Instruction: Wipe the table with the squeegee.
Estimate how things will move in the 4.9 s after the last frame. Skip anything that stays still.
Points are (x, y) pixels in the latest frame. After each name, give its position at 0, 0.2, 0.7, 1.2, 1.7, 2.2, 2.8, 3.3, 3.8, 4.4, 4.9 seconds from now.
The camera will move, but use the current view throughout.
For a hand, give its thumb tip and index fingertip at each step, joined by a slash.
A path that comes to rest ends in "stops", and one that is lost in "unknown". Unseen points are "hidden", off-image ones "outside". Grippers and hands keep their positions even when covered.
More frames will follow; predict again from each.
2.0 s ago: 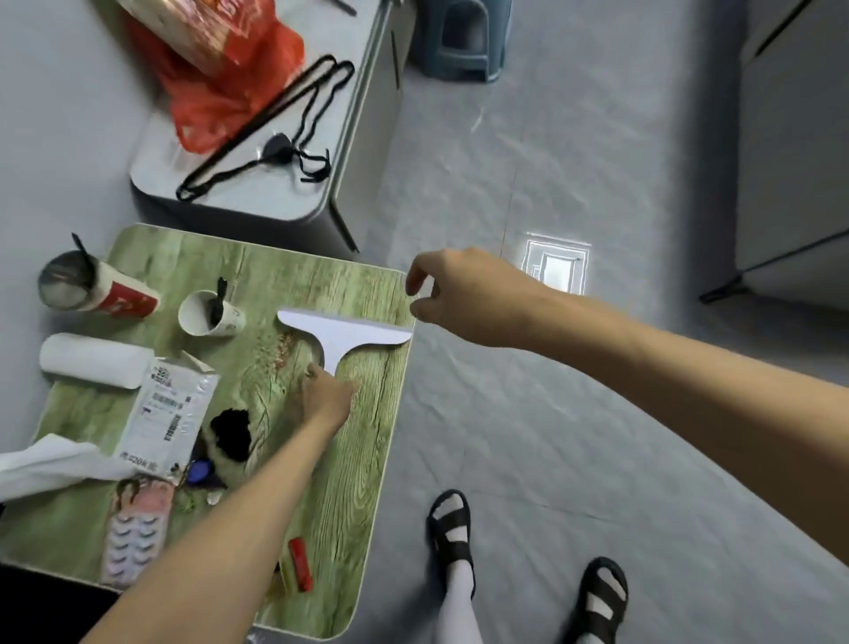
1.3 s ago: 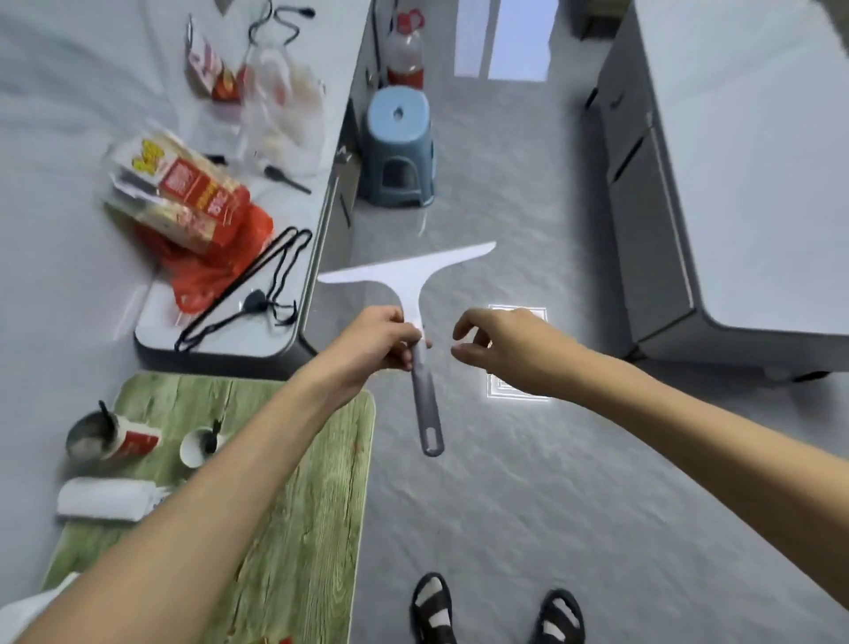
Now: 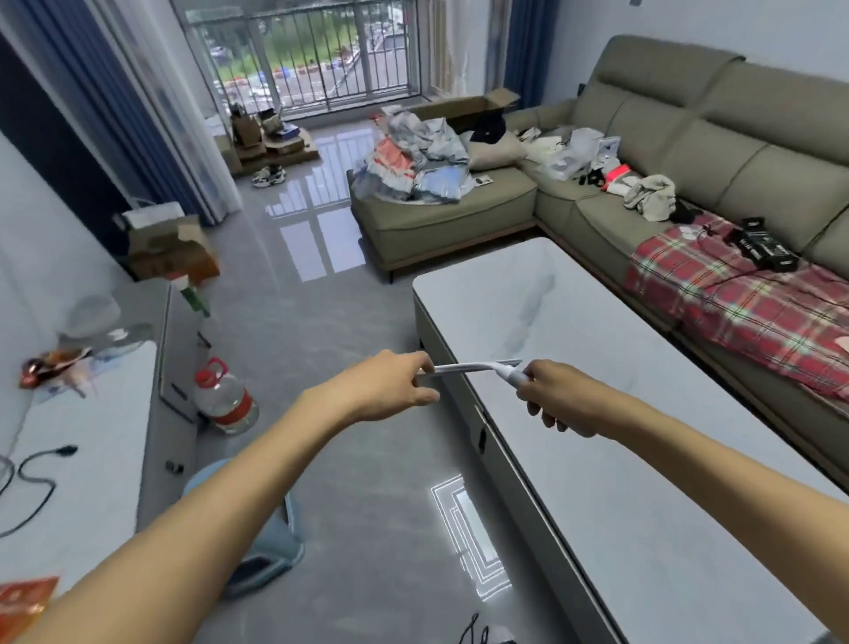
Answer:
white squeegee with gray handle: (499, 368) (482, 292) (466, 199) (497, 203) (538, 230) (539, 239) (552, 250) (536, 230) (517, 268) (491, 262) (462, 254)
left hand: (438, 395)/(431, 375) (435, 307)/(432, 300) (433, 205)/(434, 208) (453, 202)/(455, 205) (484, 261)/(478, 253) (488, 270)/(482, 263) (484, 273)/(482, 265) (471, 266)/(474, 259) (466, 265)/(470, 261) (443, 262)/(445, 264) (421, 266)/(423, 263)
right hand: (503, 369)/(524, 399) (487, 299)/(498, 319) (473, 208)/(477, 221) (497, 209)/(498, 216) (537, 238)/(544, 235) (540, 248)/(542, 245) (549, 254)/(553, 256) (535, 237)/(535, 240) (525, 267)/(524, 266) (498, 266)/(498, 263) (468, 262)/(469, 257)

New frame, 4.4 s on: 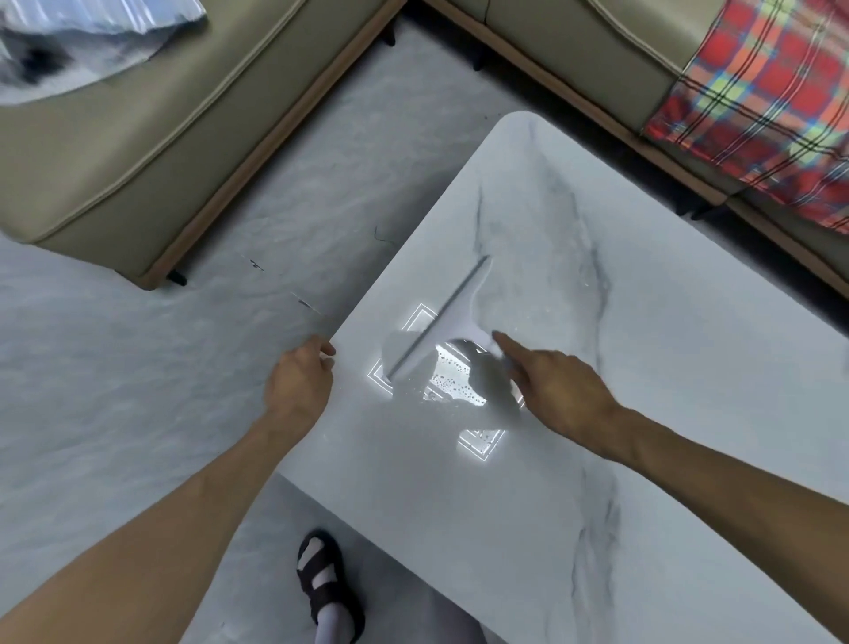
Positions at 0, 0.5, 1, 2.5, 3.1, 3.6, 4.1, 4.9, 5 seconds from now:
white squeegee with gray handle: (467, 328) (370, 341) (352, 471) (511, 551) (597, 555) (353, 491) (632, 414) (614, 335) (649, 354)
left hand: (317, 361)/(324, 352) (261, 415)/(256, 382) (216, 471)/(233, 442) (361, 501)/(356, 450) (376, 493)/(367, 458) (306, 462)/(304, 444) (451, 427)/(427, 380) (466, 414)/(425, 346) (465, 413)/(427, 346)
right hand: (510, 367)/(495, 331) (409, 379)/(396, 340) (405, 493)/(382, 456) (553, 560)/(526, 534) (646, 556)/(627, 533) (393, 485)/(377, 468) (688, 425)/(664, 408) (672, 375)/(649, 348) (700, 385)/(677, 358)

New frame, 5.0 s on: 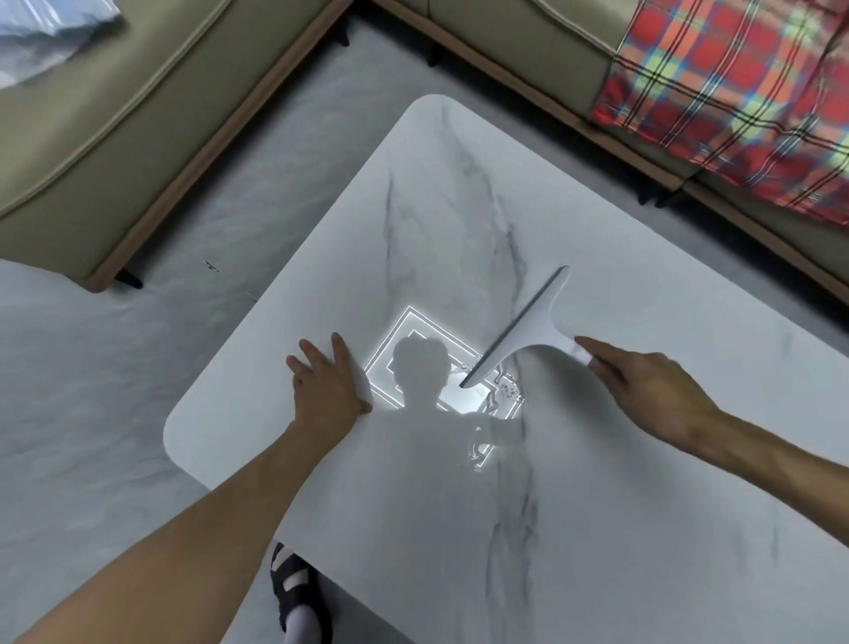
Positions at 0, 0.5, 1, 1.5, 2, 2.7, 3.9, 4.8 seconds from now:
white squeegee with gray handle: (545, 333) (518, 190) (622, 207) (652, 374) (662, 332) (558, 254) (649, 472) (627, 530)
left hand: (372, 403)/(331, 334) (431, 380)/(392, 297) (431, 385)/(393, 300) (431, 385)/(395, 300) (430, 387)/(394, 303) (430, 414)/(385, 334) (389, 452)/(374, 396) (371, 488)/(363, 445)
right hand: (593, 363)/(575, 336) (549, 230)/(540, 225) (645, 241)/(638, 241) (680, 413)/(672, 396) (669, 378)/(656, 370) (585, 304)/(577, 288) (679, 510)/(667, 481) (688, 588)/(665, 546)

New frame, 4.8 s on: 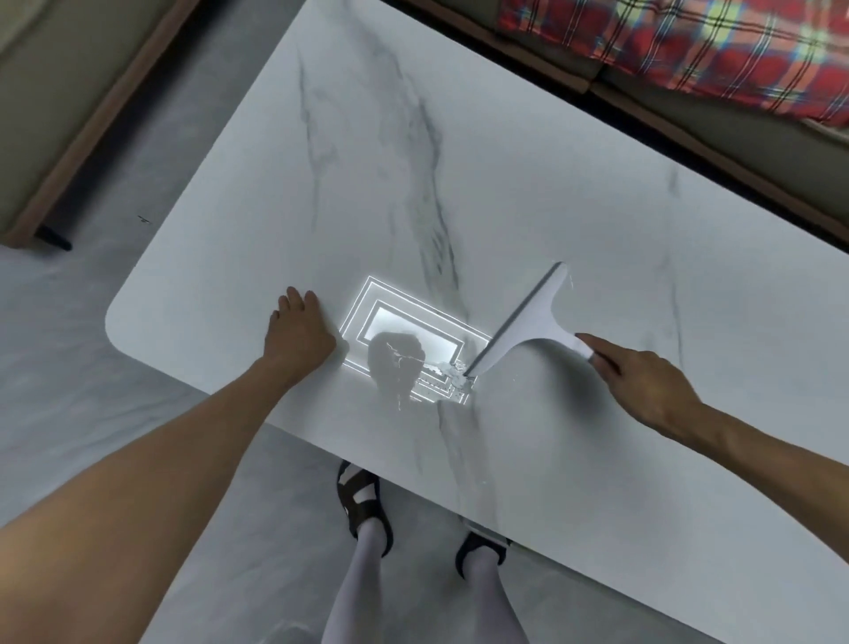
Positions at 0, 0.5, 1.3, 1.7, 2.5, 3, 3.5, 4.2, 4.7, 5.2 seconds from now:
white squeegee with gray handle: (545, 327) (328, 394) (326, 413) (328, 398) (279, 406) (469, 400) (547, 434) (633, 490) (378, 469) (606, 472)
left hand: (317, 335)/(306, 304) (271, 397)/(273, 363) (225, 399)/(228, 370) (240, 411)/(234, 372) (224, 401)/(210, 374) (342, 424)/(344, 375) (415, 448)/(410, 411) (448, 475)/(440, 439) (337, 477)/(321, 450) (423, 477)/(412, 441)
right hand: (595, 353)/(577, 333) (372, 401)/(355, 385) (364, 410)/(341, 395) (387, 403)/(362, 386) (322, 411)/(300, 392) (516, 419)/(495, 395) (584, 456)/(561, 428) (695, 502)/(663, 477) (427, 467)/(402, 451) (669, 493)/(637, 465)

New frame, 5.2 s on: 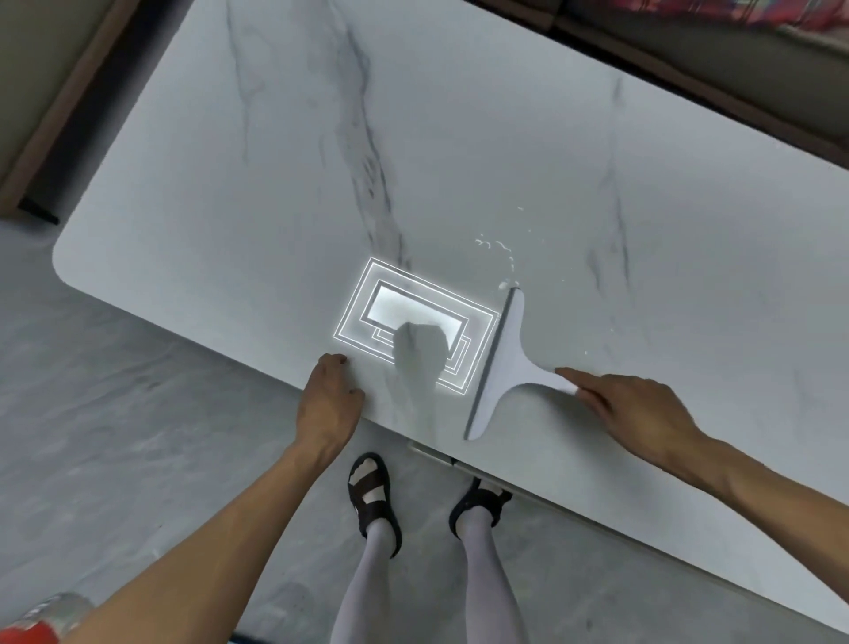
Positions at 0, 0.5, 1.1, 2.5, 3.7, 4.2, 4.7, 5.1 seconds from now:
white squeegee with gray handle: (524, 370) (471, 417) (579, 427) (566, 311) (579, 233) (625, 71) (580, 93) (706, 142)
left hand: (351, 390)/(342, 359) (390, 401)/(386, 363) (449, 403)/(432, 361) (432, 339)/(427, 329) (442, 256)/(445, 243) (513, 256)/(462, 191) stops
right hand: (583, 383)/(556, 361) (535, 420)/(507, 400) (633, 429)/(602, 410) (632, 313)/(609, 306) (642, 235)/(621, 232) (654, 105)/(635, 107) (632, 128)/(614, 108) (755, 153)/(735, 141)

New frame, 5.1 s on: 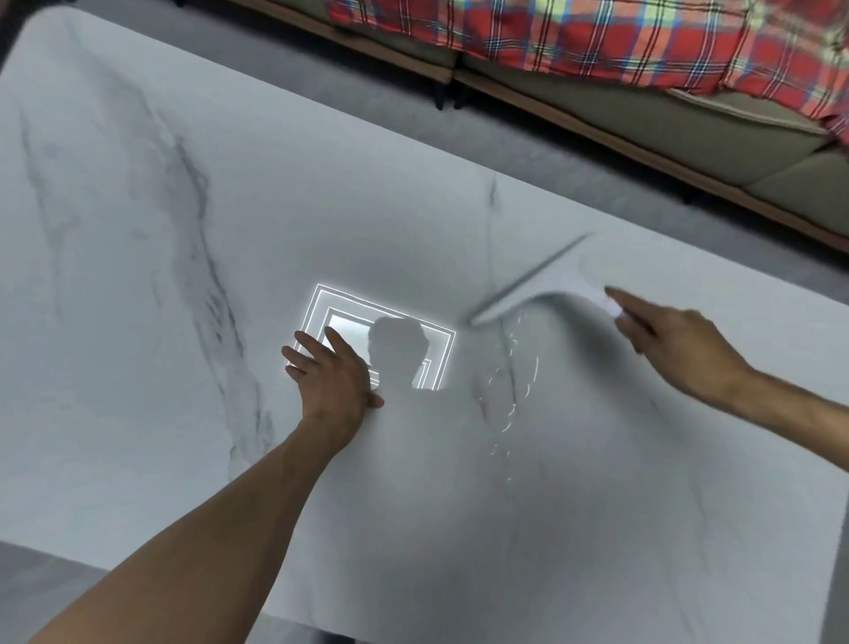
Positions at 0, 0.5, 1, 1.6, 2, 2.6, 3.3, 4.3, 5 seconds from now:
white squeegee with gray handle: (570, 281) (571, 306) (503, 181) (593, 400) (633, 240) (716, 272) (673, 275) (762, 299) (682, 282)
left hand: (385, 397)/(325, 330) (387, 398)/(325, 331) (383, 399)/(323, 331) (376, 391)/(325, 331) (460, 366)/(450, 314) (481, 366)/(462, 315) (476, 370)/(457, 315) (474, 365)/(455, 319) (460, 376)/(450, 343)
right hand: (616, 304)/(600, 280) (598, 354)/(591, 328) (512, 217)/(502, 205) (654, 434)/(633, 396) (647, 282)/(639, 263) (729, 314)/(712, 306) (684, 310)/(677, 286) (762, 334)/(737, 336) (679, 320)/(674, 292)

